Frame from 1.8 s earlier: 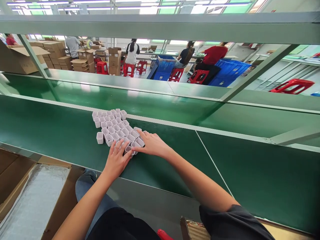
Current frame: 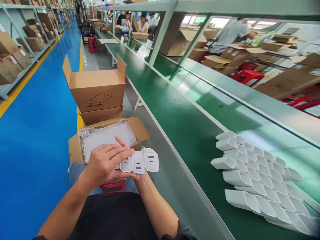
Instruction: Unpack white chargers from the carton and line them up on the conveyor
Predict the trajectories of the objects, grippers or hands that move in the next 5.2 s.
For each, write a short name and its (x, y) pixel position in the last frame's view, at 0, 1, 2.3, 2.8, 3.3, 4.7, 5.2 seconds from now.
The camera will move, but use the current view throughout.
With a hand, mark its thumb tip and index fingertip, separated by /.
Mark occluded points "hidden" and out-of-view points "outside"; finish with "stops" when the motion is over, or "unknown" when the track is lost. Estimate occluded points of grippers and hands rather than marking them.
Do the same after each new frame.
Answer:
row of white charger shells: (134, 162) (114, 152) (145, 135) (127, 121) (123, 123) (145, 113) (145, 113)
left hand: (182, 171)/(179, 151) (139, 149)/(138, 147) (146, 133)/(144, 132) (143, 133)/(142, 132) (140, 137)/(139, 135) (144, 138)/(143, 137) unknown
right hand: (170, 148)/(159, 138) (153, 148)/(156, 140) (170, 140)/(174, 135) (145, 133)/(150, 127) (141, 133)/(147, 128) (149, 137)/(146, 131) (192, 154)/(187, 148)

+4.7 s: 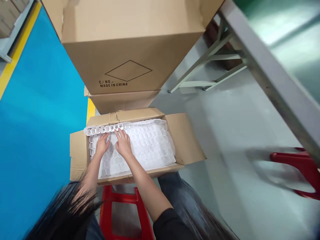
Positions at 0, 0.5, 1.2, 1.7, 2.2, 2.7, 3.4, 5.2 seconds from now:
right hand: (165, 142)/(162, 130) outside unknown

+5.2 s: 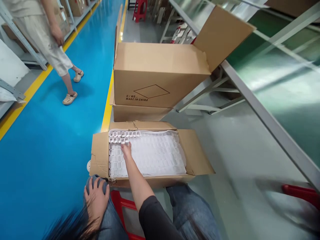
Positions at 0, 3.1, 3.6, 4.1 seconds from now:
row of white charger shells: (119, 141) (103, 149) stops
row of white charger shells: hidden hidden outside (116, 155)

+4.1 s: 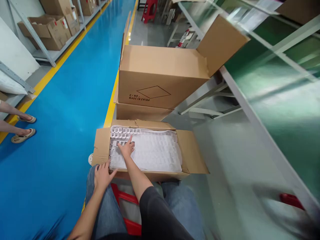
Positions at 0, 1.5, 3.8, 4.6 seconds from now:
row of white charger shells: (122, 143) hidden (192, 134) (192, 134)
row of white charger shells: hidden outside (142, 174) (186, 137)

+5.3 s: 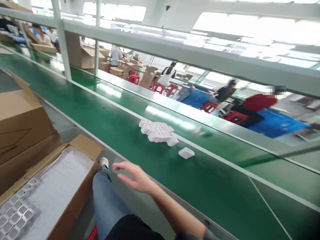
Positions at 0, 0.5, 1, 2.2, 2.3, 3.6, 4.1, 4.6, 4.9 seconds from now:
row of white charger shells: (160, 138) (160, 138) (156, 129) (160, 133) (159, 134) (162, 137) (158, 140) (128, 226) outside
right hand: (163, 174)/(157, 165) (213, 136)/(216, 130) (198, 134)/(209, 124) (203, 138)/(198, 132) (204, 139)/(198, 135) unknown

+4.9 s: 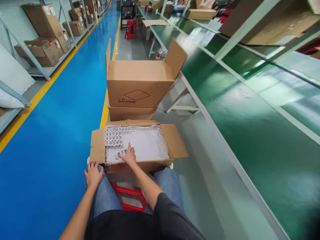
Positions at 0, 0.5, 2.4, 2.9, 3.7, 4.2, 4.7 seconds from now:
row of white charger shells: (123, 153) (120, 145) (118, 148) stops
row of white charger shells: hidden hidden hidden hidden hidden (179, 200) (122, 158)
right hand: (166, 154)/(175, 143) (154, 148)/(165, 141) outside outside unknown

